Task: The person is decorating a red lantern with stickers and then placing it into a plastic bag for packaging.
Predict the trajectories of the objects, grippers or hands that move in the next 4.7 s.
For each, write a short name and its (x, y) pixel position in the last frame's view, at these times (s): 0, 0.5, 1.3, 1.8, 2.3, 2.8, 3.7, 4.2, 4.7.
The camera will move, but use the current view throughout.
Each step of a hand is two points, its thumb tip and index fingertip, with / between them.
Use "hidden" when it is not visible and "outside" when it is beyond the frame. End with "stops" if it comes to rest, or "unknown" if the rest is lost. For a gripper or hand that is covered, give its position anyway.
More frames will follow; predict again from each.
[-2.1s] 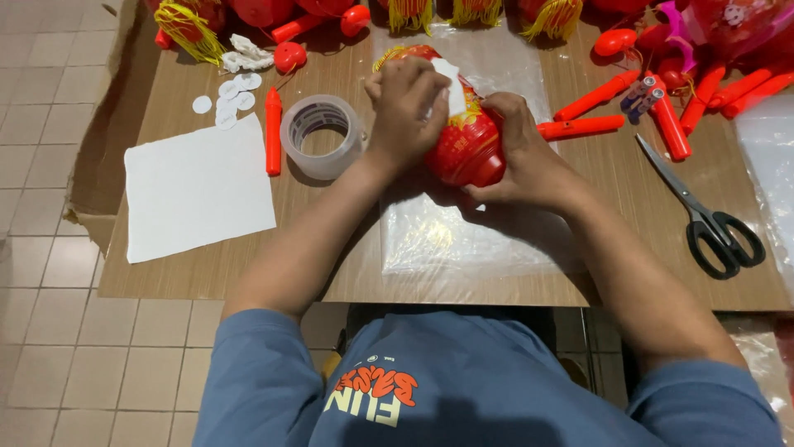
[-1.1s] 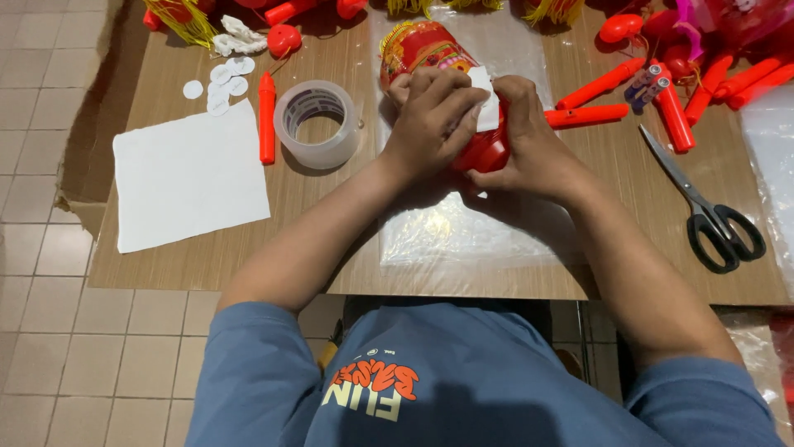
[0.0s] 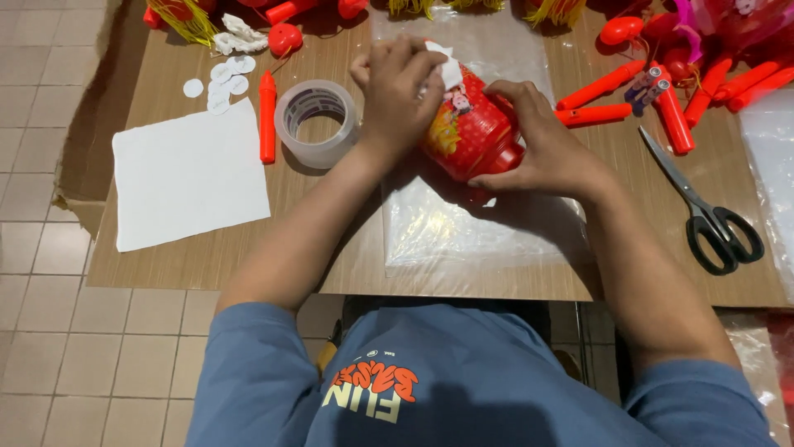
white wiping tissue: (445, 68) (495, 110) (480, 96) (421, 51) (446, 66) (447, 68) (491, 109) (422, 53) (491, 110)
left hand: (435, 73)/(442, 66) (489, 117)/(494, 110) (473, 110)/(476, 102) (415, 61)/(417, 54) (434, 70)/(436, 71) (438, 74)/(440, 75) (484, 117)/(487, 111) (412, 56)/(413, 55) (484, 117)/(486, 116)

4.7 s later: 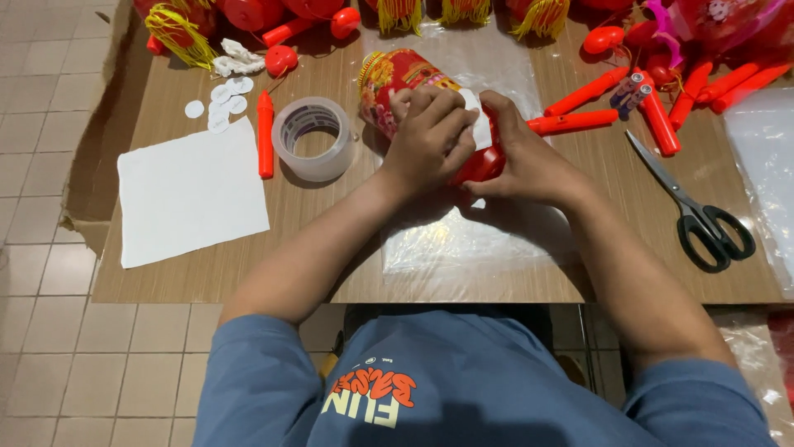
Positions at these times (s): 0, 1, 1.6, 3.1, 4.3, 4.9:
white wiping tissue: (476, 119) (431, 84) (423, 79) (400, 63) (481, 128) (421, 84)
left hand: (470, 126)/(472, 125) (422, 87)/(421, 86) (413, 85)/(415, 82) (391, 64)/(391, 62) (476, 136)/(477, 127) (410, 80)/(414, 78)
right hand: (466, 191)/(480, 103) (466, 198)/(473, 103) (468, 184)/(481, 100) (465, 182)/(485, 100) (467, 188)/(475, 105) (445, 193)/(467, 104)

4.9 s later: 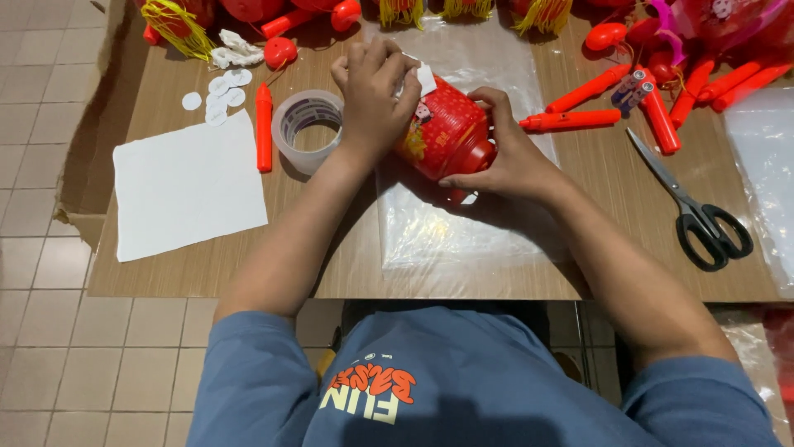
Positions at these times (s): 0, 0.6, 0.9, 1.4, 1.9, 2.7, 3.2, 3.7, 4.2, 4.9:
red decorated lantern: (432, 122) (433, 120) (434, 120) (433, 120) (420, 104) (430, 111) (422, 103) (415, 106) (480, 61) (473, 74)
white wiping tissue: (423, 78) (435, 85) (425, 80) (424, 78) (479, 124) (402, 67) (348, 66) (352, 73) (356, 80) (319, 40)
left hand: (412, 74)/(415, 72) (427, 84)/(427, 84) (417, 81)/(417, 78) (414, 78)/(412, 78) (471, 125)/(470, 125) (386, 58)/(390, 56) (340, 51)/(341, 58) (349, 61)/(342, 77) (355, 75)/(345, 84) (295, 27)/(300, 15)
right hand: (446, 189)/(469, 99) (444, 188)/(470, 100) (444, 189)/(470, 101) (445, 187)/(471, 100) (460, 180)/(473, 104) (444, 181)/(473, 97) (438, 170)/(481, 97) (420, 171)/(469, 109) (474, 114)/(538, 63) (472, 131)/(521, 57)

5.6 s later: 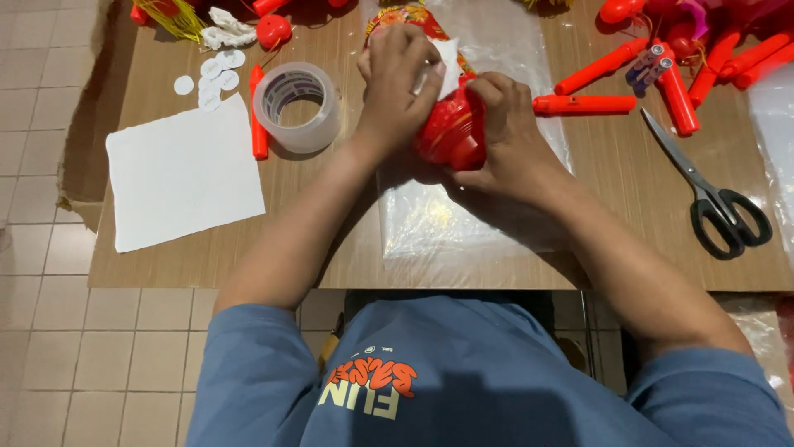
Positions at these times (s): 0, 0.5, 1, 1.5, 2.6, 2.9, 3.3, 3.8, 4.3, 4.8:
white wiping tissue: (445, 67) (475, 96) (442, 61) (405, 40) (402, 41) (469, 92) (406, 46) (477, 102) (427, 56) (446, 74)
left hand: (440, 68)/(437, 65) (467, 92)/(468, 96) (434, 64)/(430, 64) (399, 39)/(396, 43) (396, 43)/(394, 49) (464, 95)/(456, 101) (402, 45)/(398, 50) (472, 103)/(462, 107) (425, 59)/(420, 62) (443, 75)/(437, 76)
right hand: (449, 176)/(465, 88) (446, 164)/(482, 81) (454, 184)/(473, 92) (448, 188)/(465, 97) (449, 181)/(475, 80) (454, 169)/(482, 75) (454, 191)/(472, 91) (465, 160)/(485, 81) (456, 179)/(478, 77) (457, 175)/(477, 78)

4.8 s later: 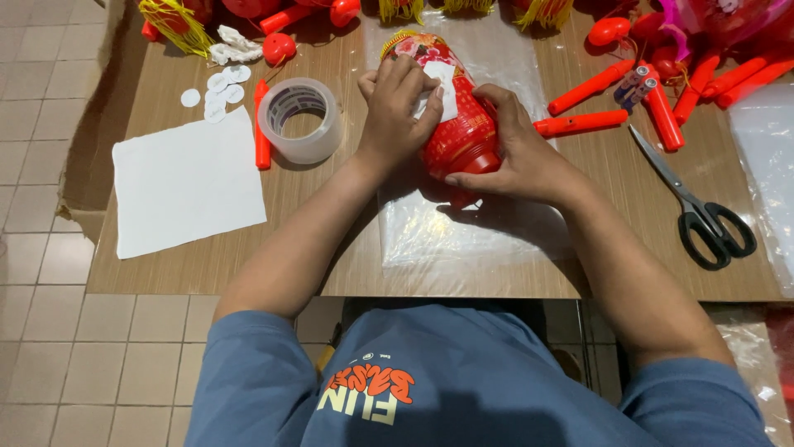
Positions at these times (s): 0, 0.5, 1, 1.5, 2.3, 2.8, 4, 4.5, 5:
red decorated lantern: (447, 106) (446, 105) (449, 106) (448, 106) (441, 102) (441, 100) (437, 94) (430, 113) (427, 101)
white wiping tissue: (442, 89) (452, 98) (442, 90) (436, 86) (465, 112) (465, 111) (478, 115) (398, 53) (476, 120)
left hand: (440, 91)/(433, 91) (449, 102)/(442, 105) (437, 91)/(431, 96) (432, 88)/(426, 89) (459, 118)/(454, 116) (459, 116)/(454, 115) (477, 115)/(479, 113) (394, 55)/(394, 51) (472, 117)/(465, 120)
right hand: (452, 186)/(472, 93) (453, 183)/(478, 89) (454, 186)/(474, 93) (451, 192)/(472, 93) (455, 180)/(480, 86) (455, 179)/(481, 86) (460, 180)/(481, 89) (442, 197)/(456, 100) (460, 184)/(464, 98)

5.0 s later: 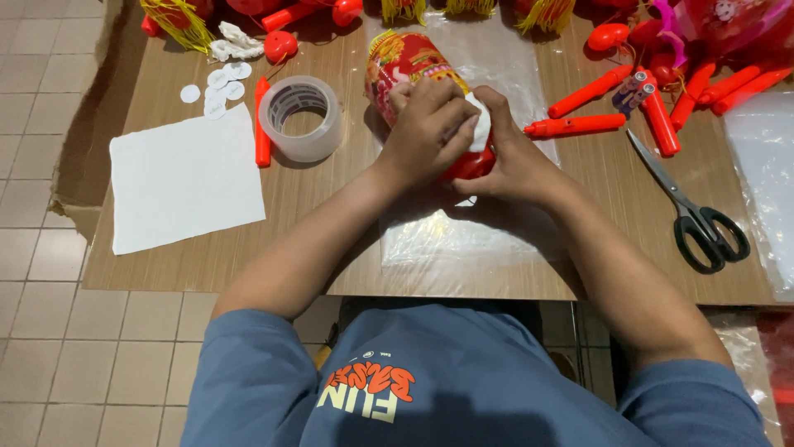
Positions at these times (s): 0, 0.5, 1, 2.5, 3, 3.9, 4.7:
red decorated lantern: (429, 102) (426, 117) (427, 110) (454, 86) (457, 90) (448, 71) (492, 73)
white wiping tissue: (478, 122) (398, 57) (463, 116) (452, 81) (424, 66) (376, 42) (454, 99)
left hand: (474, 118)/(467, 121) (398, 53)/(393, 53) (464, 102)/(455, 107) (446, 89)/(453, 80) (417, 72)/(420, 71) (368, 51)/(363, 25) (443, 113)/(444, 82)
right hand: (461, 185)/(466, 100) (448, 198)/(458, 103) (448, 193)/(466, 101) (467, 134)/(504, 78) (481, 118)/(505, 80) (467, 161)/(506, 71) (477, 152)/(503, 83)

